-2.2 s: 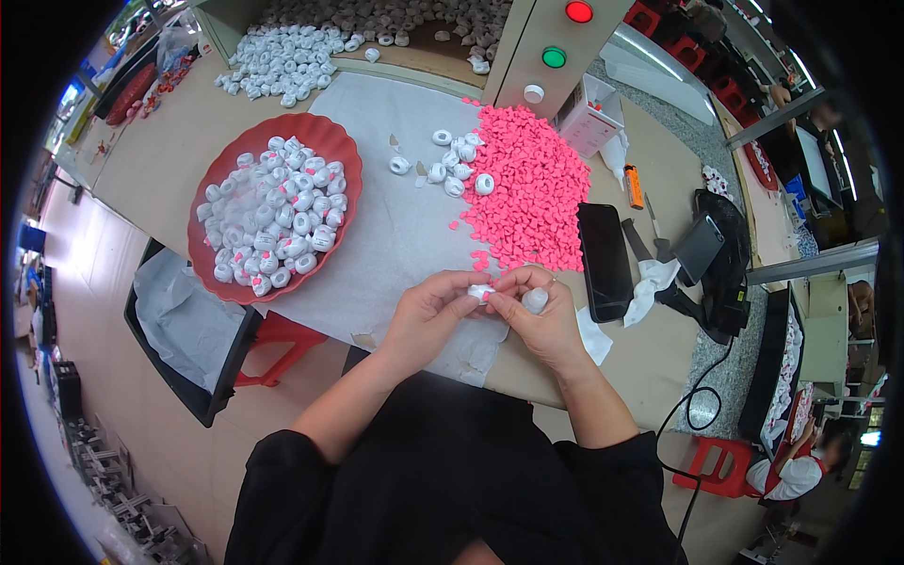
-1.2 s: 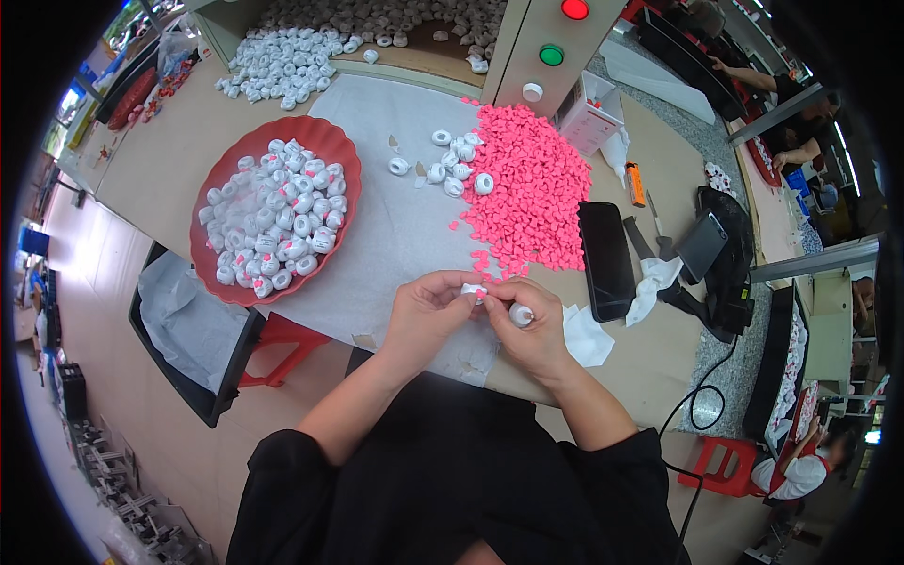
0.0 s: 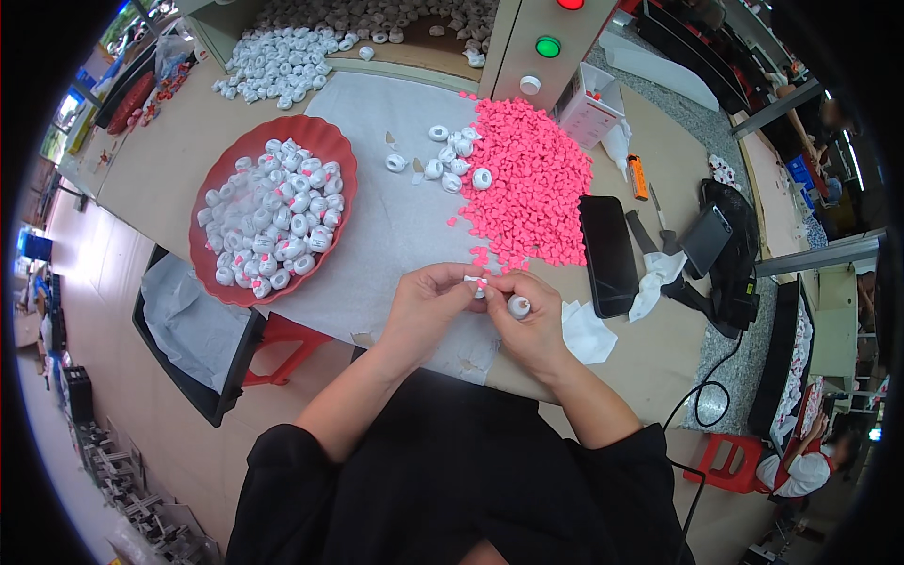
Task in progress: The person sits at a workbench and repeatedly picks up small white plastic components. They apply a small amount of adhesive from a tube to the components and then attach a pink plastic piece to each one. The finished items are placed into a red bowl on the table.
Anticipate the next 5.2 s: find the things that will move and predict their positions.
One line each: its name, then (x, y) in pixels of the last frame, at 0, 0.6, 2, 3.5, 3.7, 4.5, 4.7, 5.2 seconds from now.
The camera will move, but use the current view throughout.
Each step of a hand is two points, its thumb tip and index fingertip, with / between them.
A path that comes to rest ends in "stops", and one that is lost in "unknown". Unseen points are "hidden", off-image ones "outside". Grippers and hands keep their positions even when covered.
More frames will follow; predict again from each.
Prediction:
small translucent glue bottle: (518, 305) (537, 287) (564, 273) (536, 292) stops
white plastic component: (482, 178) (482, 178) (463, 268) stops
left hand: (475, 283)/(486, 274) (475, 274)/(489, 274) (467, 284)/(461, 258) (470, 290)/(455, 266) stops
right hand: (487, 295)/(488, 288) (501, 281)/(494, 282) (555, 277)/(564, 256) (521, 299)/(540, 277) stops

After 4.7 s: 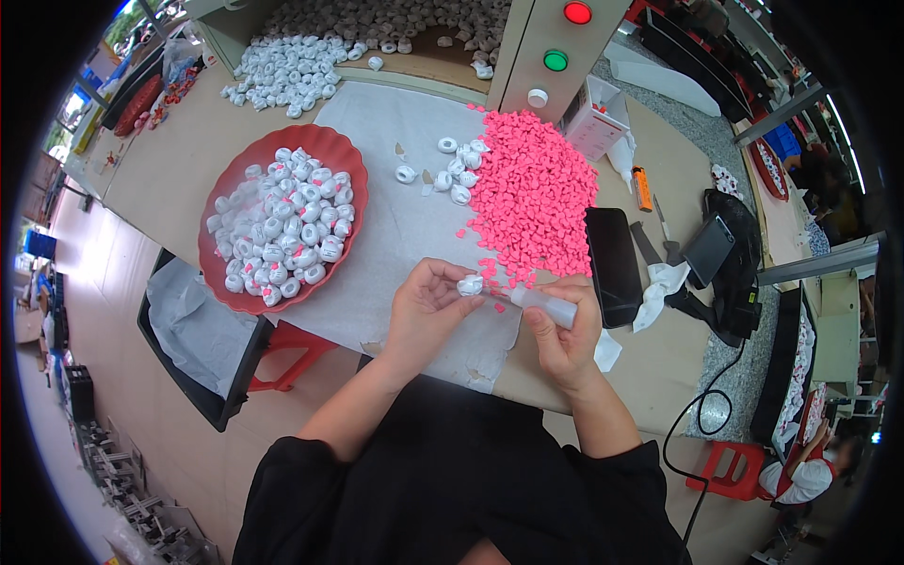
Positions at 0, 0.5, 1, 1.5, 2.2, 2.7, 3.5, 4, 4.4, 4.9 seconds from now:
small translucent glue bottle: (544, 305) (541, 308) (562, 302) (579, 277) (558, 303) (553, 303) (543, 305) (536, 313) (530, 320) (530, 317)
white plastic component: (470, 285) (470, 285) (469, 285) (487, 291) (481, 290) (489, 291) stops
small pink plastic piece: hidden hidden hidden hidden (530, 283) (503, 301) (497, 300) stops
left hand: (479, 303)/(464, 277) (477, 302)/(463, 278) (476, 301)/(461, 277) (496, 306)/(488, 278) (488, 305)/(483, 277) (487, 304)/(495, 277) (486, 307)/(498, 288) stops
right hand: (526, 310)/(548, 292) (524, 314)/(544, 295) (550, 303)/(567, 287) (580, 282)/(580, 253) (540, 295)/(541, 282) (511, 305)/(509, 294) (503, 304)/(502, 296) stops

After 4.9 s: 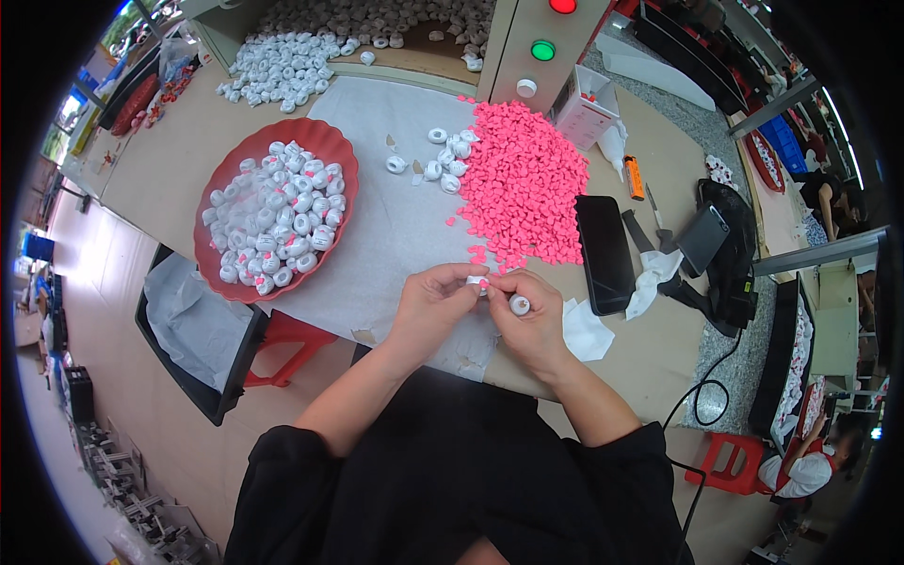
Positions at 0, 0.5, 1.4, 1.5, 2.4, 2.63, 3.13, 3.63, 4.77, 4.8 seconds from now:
small translucent glue bottle: (520, 304) (537, 282) (524, 315) (523, 315) (547, 263) (562, 263) (540, 284) (535, 285) (530, 295) (530, 295)
white plastic component: (449, 184) (449, 184) (449, 184) (449, 184) (452, 195) (455, 268) (463, 277) stops
left hand: (477, 288)/(487, 271) (476, 275)/(490, 275) (476, 297)/(487, 272) (476, 296)/(487, 272) (455, 210)/(457, 189) (466, 280)/(469, 254) (468, 291)/(465, 265) stops
right hand: (491, 294)/(491, 283) (500, 277)/(492, 276) (494, 301)/(490, 284) (494, 300)/(491, 284) (555, 263)/(554, 242) (564, 265)/(565, 244) (533, 287)/(543, 268) (527, 291)/(538, 271) (512, 303)/(534, 280) (512, 303)/(534, 280)

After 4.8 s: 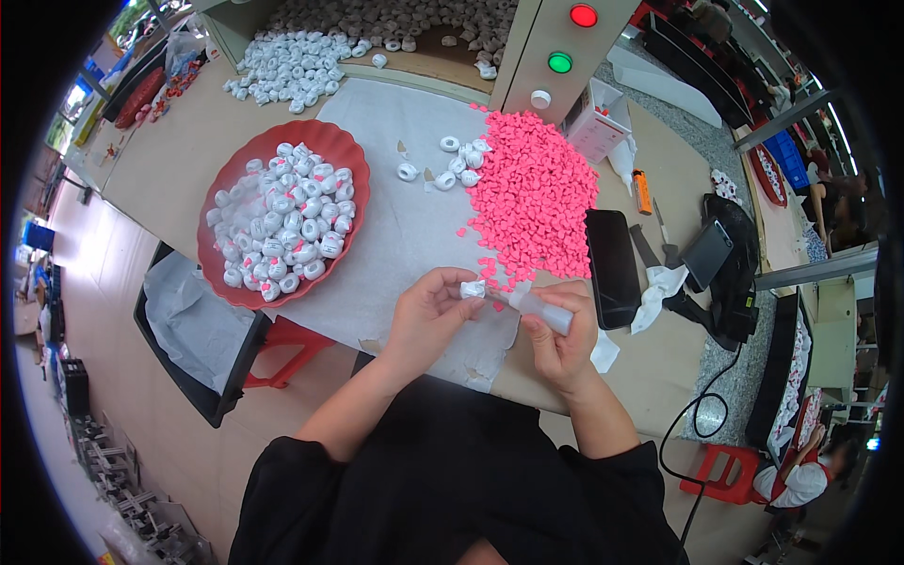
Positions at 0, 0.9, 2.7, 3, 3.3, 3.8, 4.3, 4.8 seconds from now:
small translucent glue bottle: (541, 309) (543, 311) (540, 310) (538, 310) (534, 314) (530, 316) (523, 324) (521, 324)
white plastic component: (473, 290) (473, 292) (484, 301) (485, 305) (482, 308) (479, 301) stops
left hand: (479, 302)/(477, 279) (477, 305)/(476, 279) (482, 311)/(491, 287) stops
right hand: (522, 317)/(545, 295) (524, 317)/(546, 295) (501, 309)/(501, 297) (498, 312)/(500, 300) (494, 311)/(494, 300) (496, 309)/(493, 300) (495, 316)/(493, 304) (494, 318)/(493, 303)

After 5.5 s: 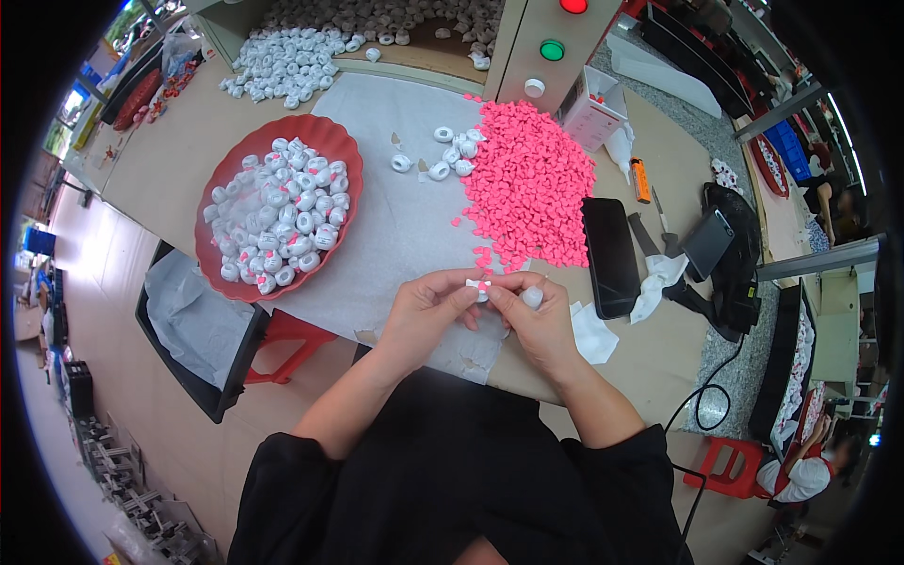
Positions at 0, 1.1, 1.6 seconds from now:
small translucent glue bottle: (531, 297) (548, 296) (557, 299)
left hand: (472, 289)/(484, 277) (332, 204)/(332, 177) (487, 144)/(477, 130)
right hand: (494, 293)/(488, 286) (507, 291)/(510, 269) (518, 290)/(514, 277)

